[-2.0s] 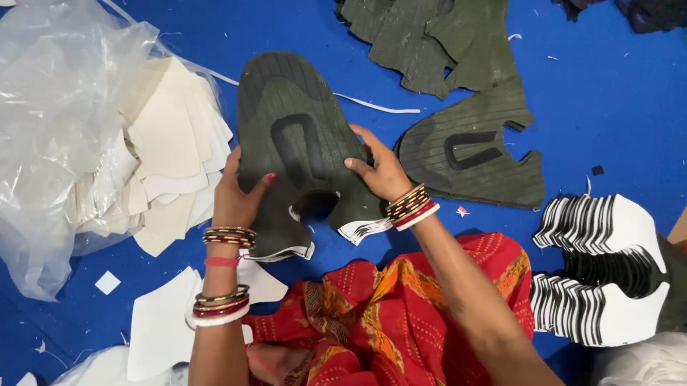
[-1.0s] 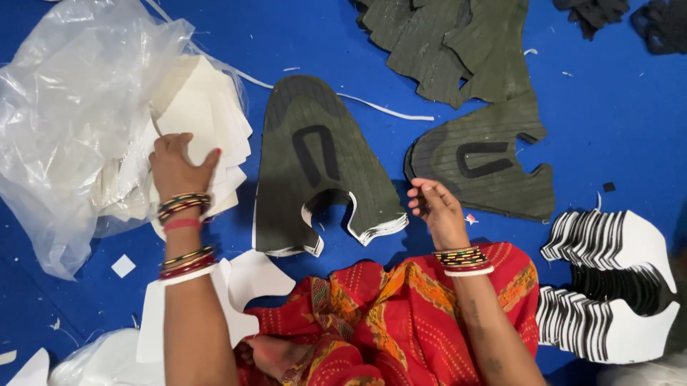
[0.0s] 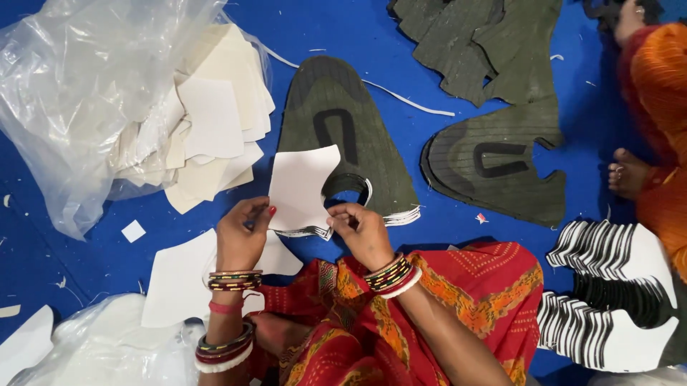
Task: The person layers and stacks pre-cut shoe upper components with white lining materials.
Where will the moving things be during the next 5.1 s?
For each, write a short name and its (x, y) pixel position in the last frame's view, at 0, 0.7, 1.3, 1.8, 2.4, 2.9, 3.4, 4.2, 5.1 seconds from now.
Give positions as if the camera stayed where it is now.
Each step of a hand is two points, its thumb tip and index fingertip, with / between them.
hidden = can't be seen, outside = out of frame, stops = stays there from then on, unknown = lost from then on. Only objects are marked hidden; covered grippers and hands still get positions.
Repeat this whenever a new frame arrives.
white lining piece: (211, 118) (211, 118) (211, 118) (211, 118) (195, 120) (386, 183) (392, 179) stops
left hand: (270, 210)/(267, 201) (273, 210)/(269, 204) (349, 173)/(334, 137) (313, 224)/(313, 185) (196, 145)/(170, 122) (374, 215)/(366, 204) (375, 226)/(365, 199) (377, 226)/(371, 215) (373, 185)/(358, 148)
right hand: (329, 221)/(330, 213) (327, 219)/(332, 215) (334, 229)/(334, 223) (340, 244)/(335, 236) (366, 243)/(361, 235) (408, 211)/(401, 209) (420, 198)/(419, 192) (419, 199)/(422, 191) (420, 200)/(439, 173)

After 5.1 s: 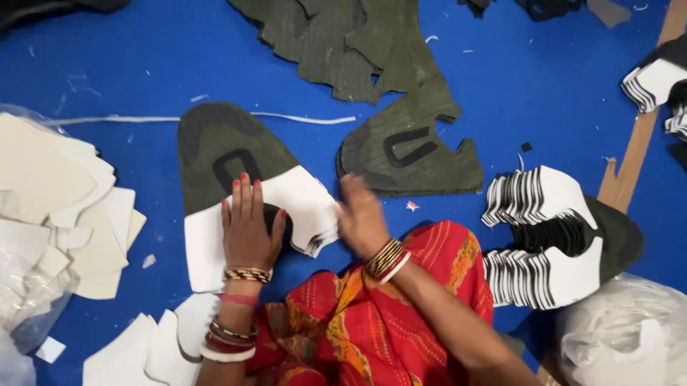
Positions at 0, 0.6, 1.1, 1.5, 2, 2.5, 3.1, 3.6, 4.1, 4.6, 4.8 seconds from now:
olive green shoe upper: (412, 148) (412, 148) (412, 148) (408, 150) (416, 145) (666, 80) (418, 182) (270, 229) (213, 174) (221, 182) (216, 176)
left hand: (283, 211)/(255, 181) (367, 218)/(368, 197) (355, 214)/(354, 191) (354, 217)/(361, 185) (355, 214)/(359, 190) (378, 214)/(368, 168) (379, 275)/(388, 233) (223, 274)/(206, 223) (191, 226)/(139, 181) (186, 232)/(179, 218) (106, 254)/(95, 239)
right hand: (337, 208)/(346, 176) (367, 183)/(370, 178) (366, 194)/(368, 185) (370, 178)/(371, 178) (453, 146)/(450, 153) (611, 137)/(606, 139) (471, 173)/(544, 123) (339, 214)/(325, 184) (273, 182)/(266, 134) (288, 171)/(282, 166) (335, 162)/(324, 156)

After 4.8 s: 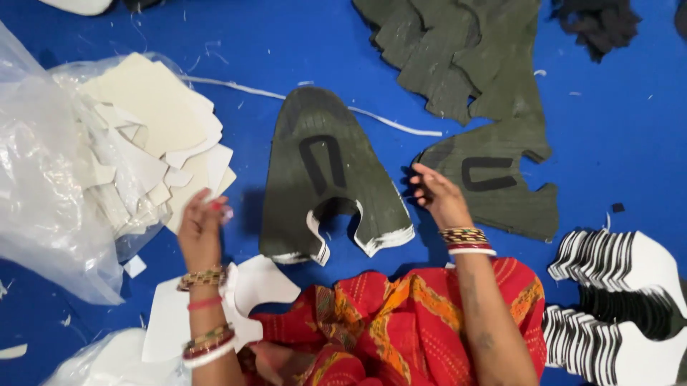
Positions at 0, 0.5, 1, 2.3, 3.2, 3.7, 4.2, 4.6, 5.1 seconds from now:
white lining piece: hidden (218, 197) (224, 202) (288, 215) stops
white lining piece: hidden (238, 187) (235, 212) (235, 212) (235, 212) (235, 212) (232, 204) (211, 210) (401, 184)
cream-white lining piece: hidden (178, 231) (189, 248) stops
left hand: (215, 206)/(209, 192) (229, 227)/(225, 222) (238, 234)/(218, 220) (258, 239)/(255, 232) (262, 238)/(246, 222) (332, 210)/(320, 175) (240, 221)/(214, 194) (195, 218)/(187, 217) (367, 243)/(352, 211)
right hand: (425, 177)/(414, 169) (441, 206)/(432, 196) (435, 208)/(428, 198) (316, 244)/(318, 240) (315, 246)/(325, 242) (324, 249)/(326, 239) (318, 256)/(319, 239) (330, 248)/(330, 234) (407, 207)/(404, 189)

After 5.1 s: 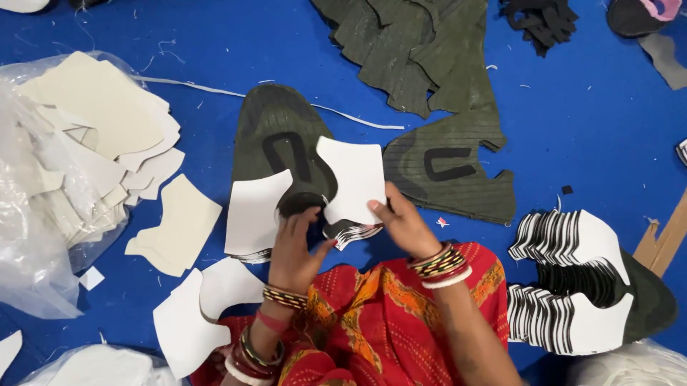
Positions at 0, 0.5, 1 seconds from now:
white lining piece: (352, 180) (341, 195) (336, 196)
left hand: (333, 242)/(315, 209) (334, 242)/(320, 216) (333, 242)/(326, 231)

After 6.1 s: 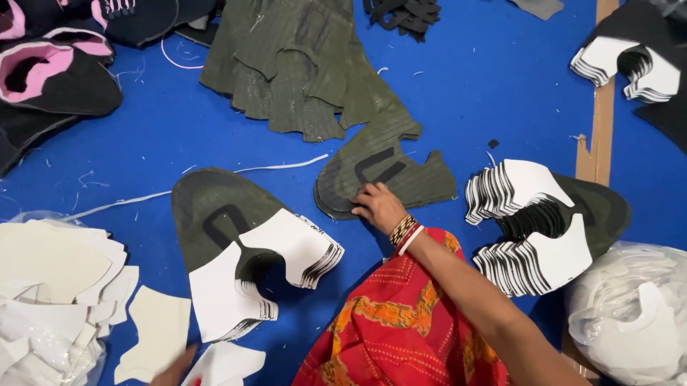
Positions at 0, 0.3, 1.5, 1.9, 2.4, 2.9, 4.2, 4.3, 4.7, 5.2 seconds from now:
olive green shoe upper: (381, 168) (383, 168) (364, 218) (268, 251) (214, 229) stops
cream-white lining piece: (157, 335) (157, 335) (157, 335) (157, 335) (157, 335) (157, 335) (145, 322) (144, 326) (141, 306) (205, 294)
left hand: (206, 356)/(205, 333) (331, 251)/(332, 233) (346, 301)/(359, 258) (235, 292)/(243, 270) (197, 268)/(157, 242) (200, 268)/(160, 239) (181, 332)/(122, 329) (175, 339)/(124, 332) (110, 349)/(109, 339) (186, 325)/(176, 318)
right hand: (353, 214)/(353, 201) (364, 194)/(367, 192) (384, 232)/(398, 170) (329, 229)/(315, 210) (274, 210)/(259, 184) (275, 214)/(258, 191) (334, 218)/(325, 213) (328, 224)/(319, 219) (267, 290)/(253, 274) (245, 307)/(244, 298)

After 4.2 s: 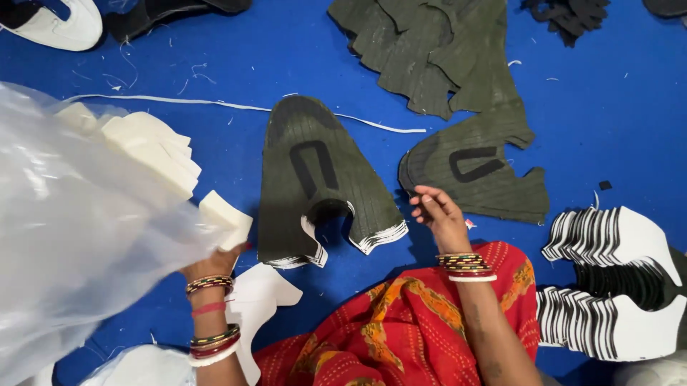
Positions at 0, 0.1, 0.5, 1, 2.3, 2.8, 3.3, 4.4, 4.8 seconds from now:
cream-white lining piece: (222, 225) (221, 228) (237, 210) (287, 222) (290, 217) (288, 212) stops
bunch of cream lining pieces: (150, 150) (150, 150) (150, 150) (150, 150) (150, 150) (150, 150) (163, 151) (209, 158) (203, 155)
cream-white lining piece: hidden hidden hidden hidden hidden hidden hidden (237, 202) (217, 228)
left hand: (250, 246)/(205, 223) (244, 250)/(207, 226) (208, 236)/(208, 227) (266, 243)/(258, 232) (293, 226)/(284, 201) (294, 217)/(283, 188) (207, 159)/(137, 149) (239, 219)/(209, 209) (209, 240)/(194, 234)
right hand: (426, 198)/(417, 191) (420, 203)/(411, 194) (351, 241)/(341, 222) (317, 248)/(317, 240) (320, 246)/(321, 239) (327, 254)/(323, 239) (346, 265)/(341, 254) (343, 265)/(336, 256) (344, 269)/(337, 260)

